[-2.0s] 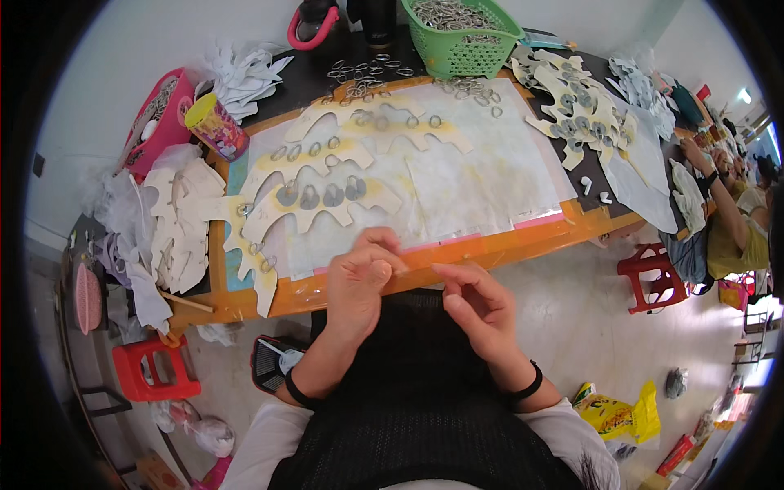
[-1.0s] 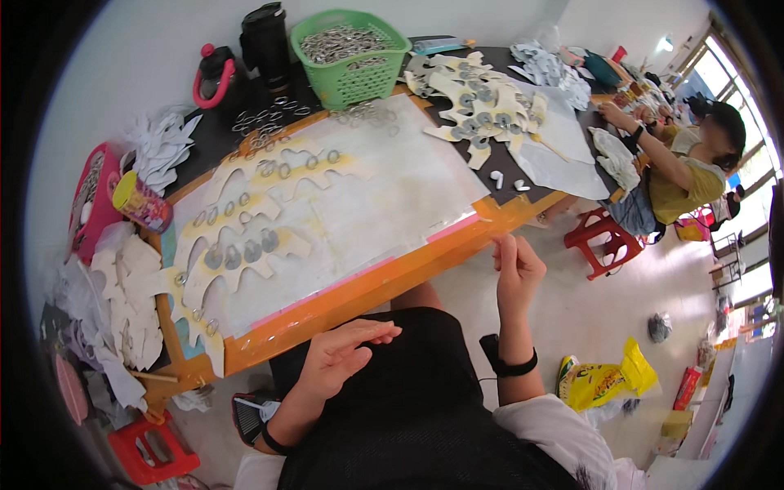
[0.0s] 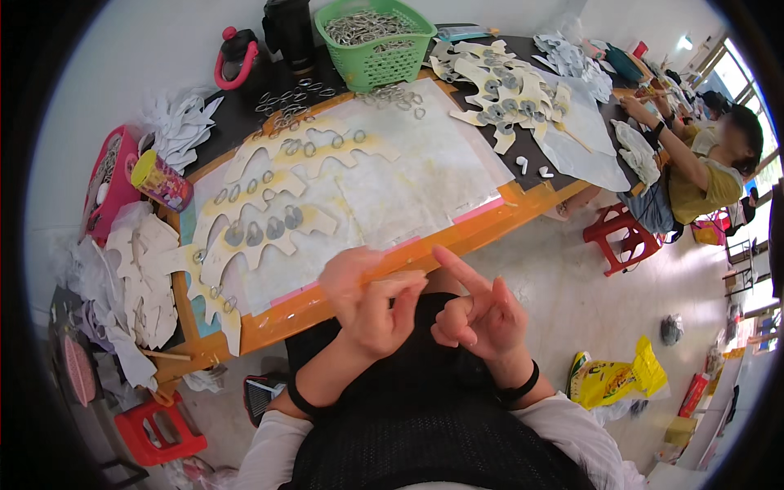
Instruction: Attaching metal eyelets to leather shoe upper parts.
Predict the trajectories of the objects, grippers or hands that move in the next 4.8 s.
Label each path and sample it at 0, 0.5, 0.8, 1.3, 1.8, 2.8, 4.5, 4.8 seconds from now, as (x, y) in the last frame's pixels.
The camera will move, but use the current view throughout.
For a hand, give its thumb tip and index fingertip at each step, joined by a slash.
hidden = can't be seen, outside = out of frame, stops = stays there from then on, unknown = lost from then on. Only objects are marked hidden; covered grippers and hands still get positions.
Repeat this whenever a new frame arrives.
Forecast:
left hand: (420, 274)/(412, 272) (392, 279)/(397, 272) (369, 268)/(397, 264) (370, 271)/(405, 261) (418, 291)/(399, 257) (397, 294)/(377, 268) (378, 283)/(362, 259) (412, 325)/(394, 314)
right hand: (511, 269)/(438, 251) (484, 273)/(428, 259) (484, 268)/(433, 254) (484, 277)/(468, 293) (475, 278)/(422, 266) (447, 297)/(430, 292) (481, 306)/(405, 278) (485, 307)/(407, 276)

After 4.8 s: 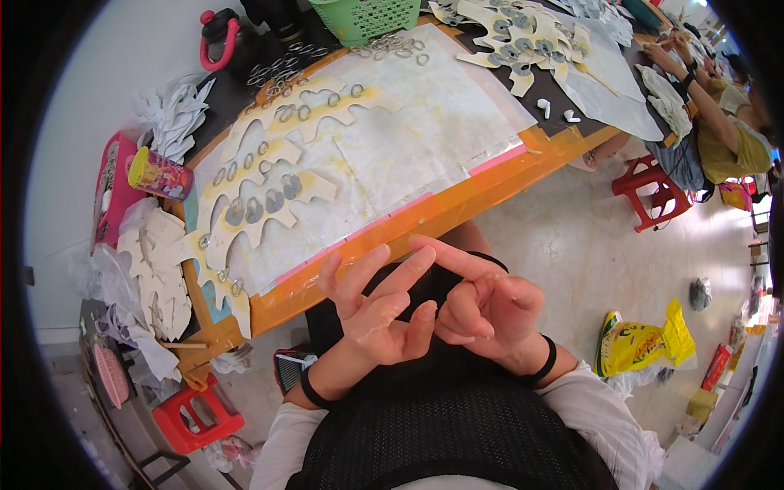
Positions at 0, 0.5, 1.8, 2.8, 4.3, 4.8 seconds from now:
left hand: (427, 295)/(404, 287) (438, 303)/(418, 306) (461, 315)/(444, 302) (459, 320)/(423, 307) (472, 317)/(465, 322) (442, 319)/(398, 313)
right hand: (509, 274)/(420, 240) (513, 278)/(422, 237) (504, 296)/(422, 244) (507, 289)/(420, 244) (491, 287)/(418, 244) (507, 243)/(417, 240)

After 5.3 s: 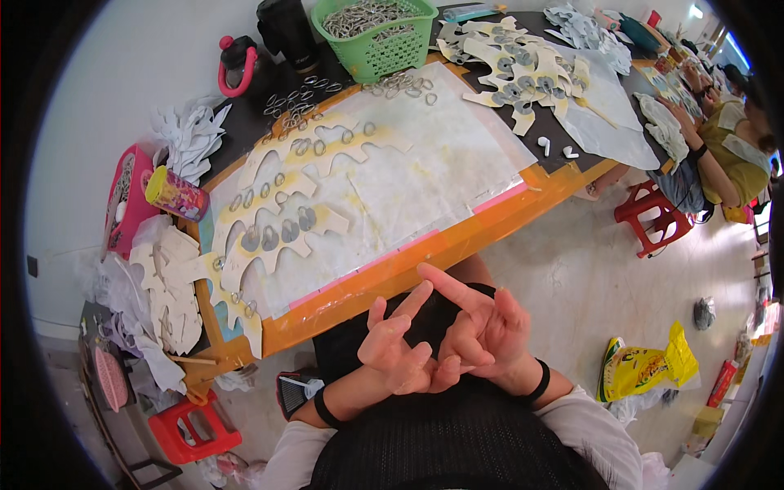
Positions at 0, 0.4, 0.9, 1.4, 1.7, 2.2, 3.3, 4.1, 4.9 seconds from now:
left hand: (454, 347)/(422, 346) (452, 346)/(421, 345) (414, 333)/(410, 285) (435, 345)/(436, 289) (436, 335)/(430, 279) (418, 309)/(392, 260) (417, 286)/(414, 296) (414, 289)/(417, 296) (419, 320)/(384, 322)
right hand: (509, 281)/(423, 273) (512, 307)/(426, 278) (514, 300)/(427, 276) (512, 300)/(424, 277) (512, 297)/(425, 273) (509, 298)/(421, 278) (506, 321)/(421, 275) (509, 309)/(421, 277) (520, 281)/(424, 273)

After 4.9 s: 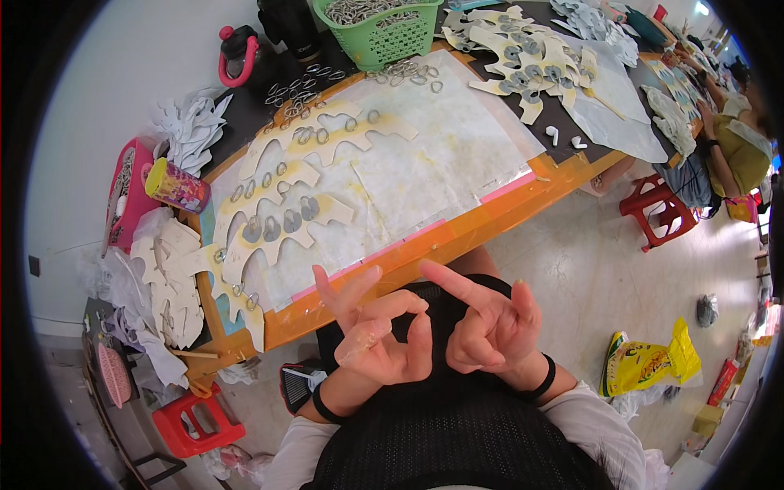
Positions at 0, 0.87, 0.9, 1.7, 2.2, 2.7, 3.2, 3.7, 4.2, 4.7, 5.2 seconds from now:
cream leather shoe piece with grey patches and metal rings: (283, 228) (283, 228) (283, 228) (283, 228) (283, 228) (354, 250) (363, 254) stops
left hand: (425, 313)/(389, 316) (408, 329)/(477, 275) (417, 342)/(484, 285) (425, 324)/(459, 284) (383, 299)/(382, 271) (370, 274)/(366, 242) (397, 277)/(392, 244) (411, 268)/(407, 243) (409, 301)/(406, 269) (400, 299)/(408, 263) (399, 311)/(394, 280)
right hand: (529, 273)/(430, 264) (503, 235)/(540, 188) (517, 221)/(553, 177) (535, 190)/(547, 146) (436, 234)/(430, 179) (449, 244)/(432, 187) (446, 260)/(426, 223) (437, 256)/(435, 248) (436, 294)/(434, 263) (447, 276)/(430, 249) (419, 283)/(394, 241)

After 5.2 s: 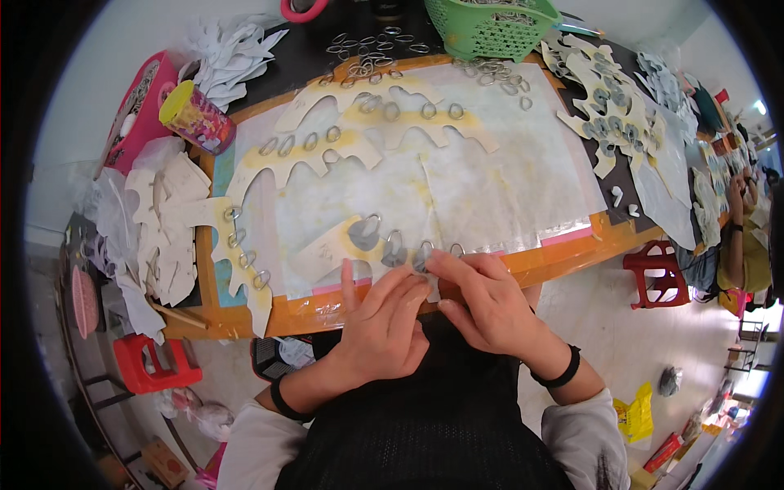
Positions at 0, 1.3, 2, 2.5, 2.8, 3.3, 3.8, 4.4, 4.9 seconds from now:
cream leather shoe piece with grey patches and metal rings: (408, 262) (408, 261) (409, 264) (440, 280) (441, 279) (436, 284) (438, 284) (443, 278) (423, 274)
left hand: (418, 319)/(423, 288) (399, 282)/(409, 253) (406, 286)/(410, 246) (406, 296)/(412, 258) (410, 290)/(417, 265) (416, 289)/(437, 268) (394, 299)/(416, 276) (404, 316)/(424, 287) (385, 293)/(370, 261)
right hand: (449, 299)/(442, 252) (432, 299)/(428, 260) (436, 298)/(441, 251) (478, 281)/(477, 245) (533, 263)/(545, 237) (456, 295)/(455, 263) (452, 297)/(453, 267) (486, 281)/(491, 247) (434, 281)/(423, 242)

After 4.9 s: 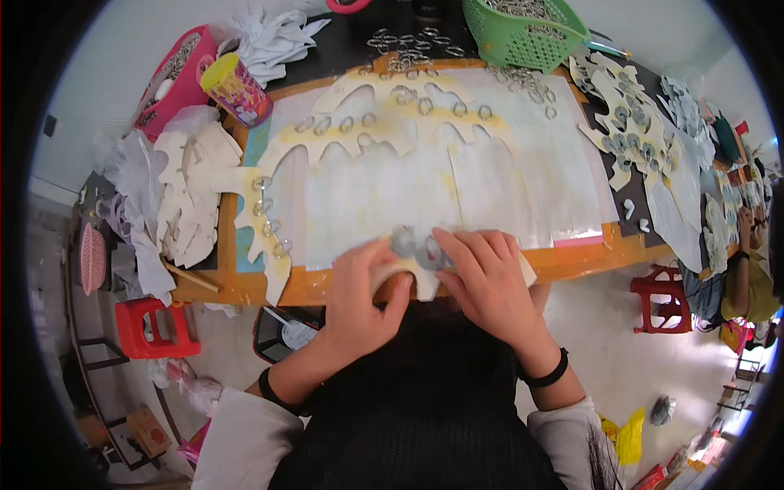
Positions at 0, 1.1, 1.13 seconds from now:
cream leather shoe piece with grey patches and metal rings: (441, 262) (429, 329) (432, 327)
left hand: (401, 278)/(391, 243) (433, 297)/(436, 307) (429, 295)/(436, 309)

